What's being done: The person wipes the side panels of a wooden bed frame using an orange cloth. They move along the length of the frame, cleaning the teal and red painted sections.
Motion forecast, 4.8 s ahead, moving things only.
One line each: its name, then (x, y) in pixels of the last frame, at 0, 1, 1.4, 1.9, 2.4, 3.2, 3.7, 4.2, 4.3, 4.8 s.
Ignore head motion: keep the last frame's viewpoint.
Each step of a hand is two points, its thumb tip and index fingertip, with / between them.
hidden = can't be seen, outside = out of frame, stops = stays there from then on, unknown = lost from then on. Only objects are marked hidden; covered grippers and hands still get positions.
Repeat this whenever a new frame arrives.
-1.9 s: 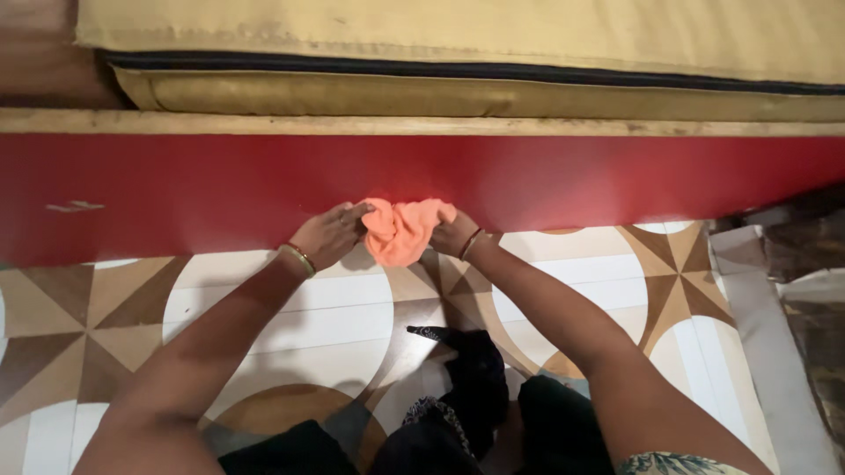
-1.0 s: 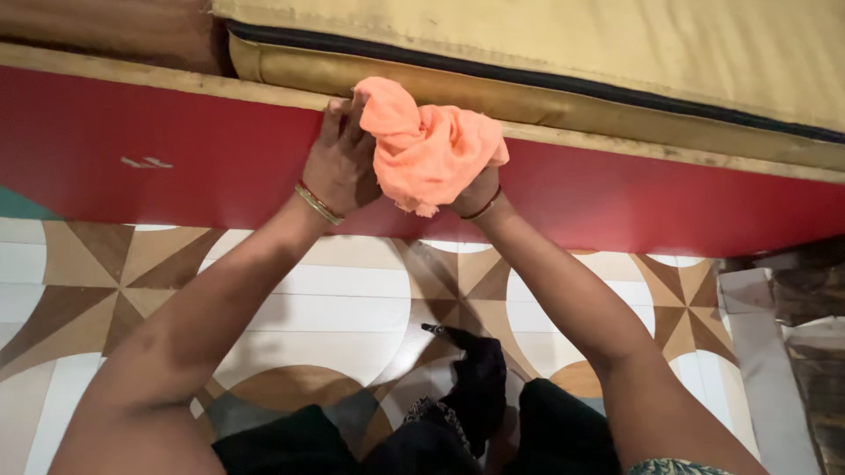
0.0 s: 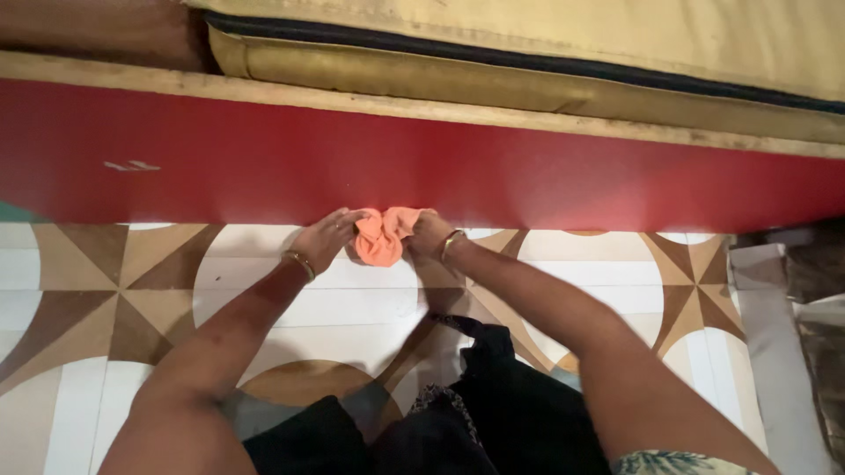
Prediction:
orange cloth: (384, 234) (404, 201) (376, 227) (337, 170) (309, 150) (291, 241) (278, 181) (209, 161) (217, 182) (237, 235)
left hand: (342, 237)/(364, 217) (368, 204)/(374, 179) (336, 234)/(349, 209) (331, 191)/(326, 144) (265, 173)/(271, 122) (234, 269)/(248, 226) (194, 210)/(208, 186) (184, 184)/(181, 136) (181, 205)/(190, 164) (181, 253)/(204, 230)
right hand: (408, 242)/(409, 235) (427, 208)/(410, 193) (410, 241)/(404, 232) (352, 193)/(341, 173) (337, 181)/(317, 153) (327, 237)/(308, 229) (311, 181)/(302, 166) (208, 167)/(194, 144) (221, 190)/(212, 171) (263, 238)/(258, 232)

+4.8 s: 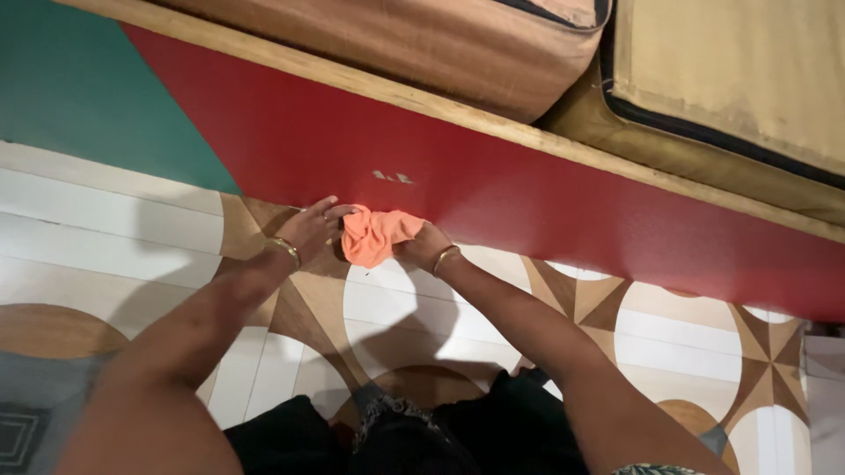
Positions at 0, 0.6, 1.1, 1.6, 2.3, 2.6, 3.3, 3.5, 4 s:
orange cloth: (375, 234) (336, 131) (240, 151) (291, 211) (493, 162) (445, 181) (382, 209) (400, 207) (374, 150)
left hand: (325, 241)/(346, 223) (329, 152)/(322, 100) (294, 184)/(274, 152) (358, 238)/(348, 223) (460, 208)/(476, 160) (424, 200)/(437, 158) (338, 232)/(345, 194) (350, 215)/(371, 184) (311, 176)/(335, 139)
right hand: (398, 241)/(392, 234) (346, 159)/(333, 118) (286, 177)/(288, 174) (305, 217)/(289, 205) (475, 192)/(493, 152) (430, 188)/(439, 155) (373, 220)/(373, 195) (384, 210)/(384, 183) (352, 170)/(354, 139)

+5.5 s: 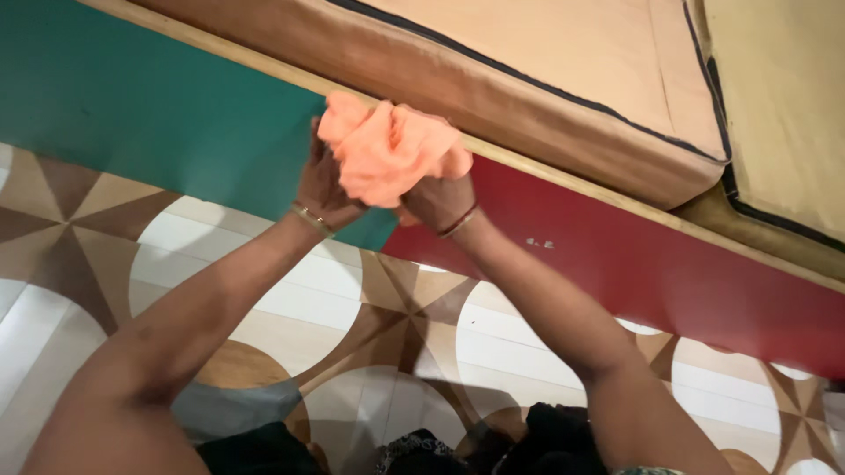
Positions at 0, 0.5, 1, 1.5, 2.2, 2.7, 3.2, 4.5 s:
orange cloth: (391, 150) (393, 192) (395, 182) (291, 128) (298, 201) (301, 242) (277, 133) (294, 159)
left hand: (378, 181)/(379, 135) (405, 203)/(407, 165) (389, 202)/(398, 169) (310, 157)/(324, 123) (272, 225)/(283, 184) (274, 282)/(283, 243) (271, 164)/(262, 111) (296, 194)/(299, 147)
right hand: (397, 185)/(391, 142) (418, 207)/(416, 202) (410, 175)/(399, 177) (316, 140)/(305, 122) (340, 222)/(322, 207) (306, 252)/(295, 240) (268, 144)/(269, 122) (249, 154)/(263, 134)

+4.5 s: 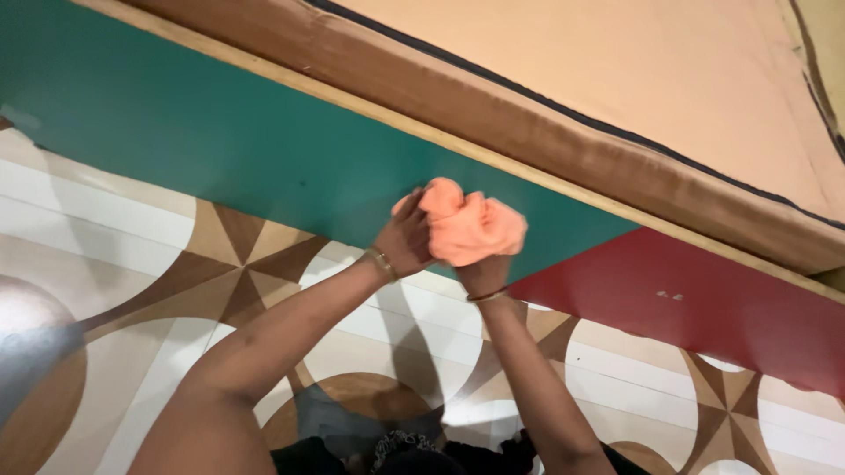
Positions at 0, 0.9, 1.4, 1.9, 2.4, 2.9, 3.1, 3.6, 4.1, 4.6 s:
orange cloth: (469, 224) (437, 286) (562, 249) (550, 277) (449, 277) (360, 148) (297, 167) (328, 234) (509, 197) (476, 167)
left hand: (448, 248)/(459, 208) (404, 286)/(417, 267) (519, 267)/(543, 238) (501, 288)/(530, 267) (407, 284)/(420, 270) (371, 171)/(367, 144) (339, 186)/(337, 173) (377, 234)/(385, 230) (506, 241)/(506, 207) (454, 199)/(462, 159)
right hand: (452, 227)/(467, 211) (422, 293)/(431, 274) (534, 247)/(534, 254) (530, 269)/(529, 265) (436, 273)/(433, 275) (339, 188)/(342, 163) (300, 205)/(296, 192) (331, 256)/(324, 235) (506, 225)/(499, 198) (460, 190)/(465, 159)

